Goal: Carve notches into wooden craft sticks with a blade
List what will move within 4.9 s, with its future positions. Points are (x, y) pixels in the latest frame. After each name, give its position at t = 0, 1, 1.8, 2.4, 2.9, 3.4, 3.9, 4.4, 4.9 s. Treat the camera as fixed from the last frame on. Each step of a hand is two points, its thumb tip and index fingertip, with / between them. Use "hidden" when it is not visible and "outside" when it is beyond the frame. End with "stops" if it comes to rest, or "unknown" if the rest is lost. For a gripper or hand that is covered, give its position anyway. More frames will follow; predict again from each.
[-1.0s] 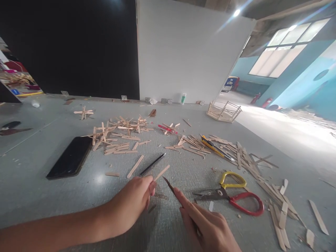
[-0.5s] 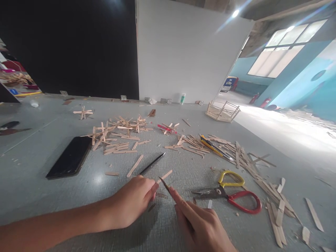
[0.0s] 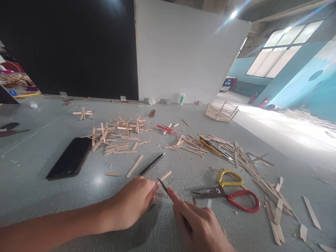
notched wooden craft stick: (159, 182) (158, 184) (158, 184) (158, 183) (158, 183) (157, 185) (157, 183) (162, 175) (166, 190)
slim yellow and metal utility knife: (180, 209) (176, 214) (180, 215) (177, 212) (177, 213) (177, 213) (179, 215) (194, 205) hidden
left hand: (157, 188)/(148, 202) (154, 192)/(147, 205) (154, 193)/(148, 206) (153, 188)/(147, 203) (154, 188)/(147, 202) (152, 189)/(148, 204) (158, 181)/(149, 200) (160, 174)/(151, 195) (167, 189)/(162, 211)
right hand: (179, 210)/(168, 188) (176, 217)/(165, 192) (177, 212)/(165, 193) (177, 216)/(167, 192) (177, 214)/(167, 191) (177, 214)/(166, 192) (178, 214)/(165, 193) (195, 208)/(190, 183) unknown

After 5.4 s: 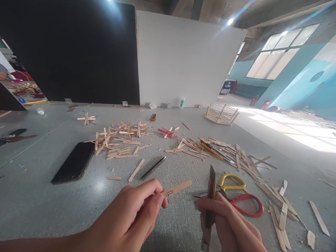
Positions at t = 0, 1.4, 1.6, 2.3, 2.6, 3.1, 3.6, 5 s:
notched wooden craft stick: (168, 193) (170, 213) (167, 217) (167, 219) (167, 219) (166, 219) (166, 221) (168, 211)
slim yellow and metal utility knife: hidden (208, 243) (198, 245) (188, 249) (184, 250) (187, 244) outside outside
left hand: (166, 191)/(161, 216) (170, 213)/(160, 225) (167, 212)/(153, 228) (161, 215)/(148, 227) (162, 216)/(151, 227) (163, 220)/(148, 229) (161, 216)/(148, 229) (166, 209)/(154, 228)

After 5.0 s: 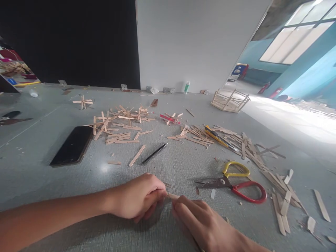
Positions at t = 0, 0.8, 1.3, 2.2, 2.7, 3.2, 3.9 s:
notched wooden craft stick: (169, 195) (170, 188) (172, 183) stops
slim yellow and metal utility knife: (191, 236) (191, 226) (203, 218) (203, 216) (207, 208) (213, 217) (197, 219)
left hand: (168, 193)/(155, 211) (172, 188)/(161, 208) (172, 185)/(169, 205) (174, 186)/(167, 208) (175, 188)/(171, 209) (172, 184)/(169, 204) (173, 183)/(166, 206)
right hand: (182, 222)/(177, 228) (175, 205)/(178, 218) (182, 195)/(183, 209) (179, 189)/(182, 205) (175, 182)/(180, 201) (179, 184)/(182, 203) (178, 198)/(178, 208)

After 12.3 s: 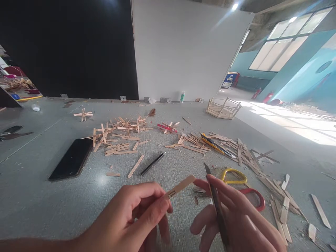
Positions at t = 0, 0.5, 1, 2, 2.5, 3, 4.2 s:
notched wooden craft stick: (171, 194) (176, 216) (162, 185) (163, 187) (164, 188) (164, 189) (165, 191)
slim yellow and metal utility knife: (212, 209) (203, 201) (188, 200) (190, 210) (185, 219) stops
left hand: (174, 195)/(168, 220) (180, 224)/(169, 244) (160, 184)/(153, 201) (162, 189)/(156, 205) (164, 190)/(156, 207) (164, 193)/(155, 207) (165, 193)/(157, 207)

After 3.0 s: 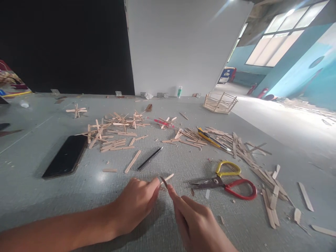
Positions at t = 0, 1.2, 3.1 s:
slim yellow and metal utility knife: (180, 209) (179, 210) (187, 211)
right hand: (179, 207)/(165, 185) (181, 210)/(165, 187) (193, 209)/(185, 190)

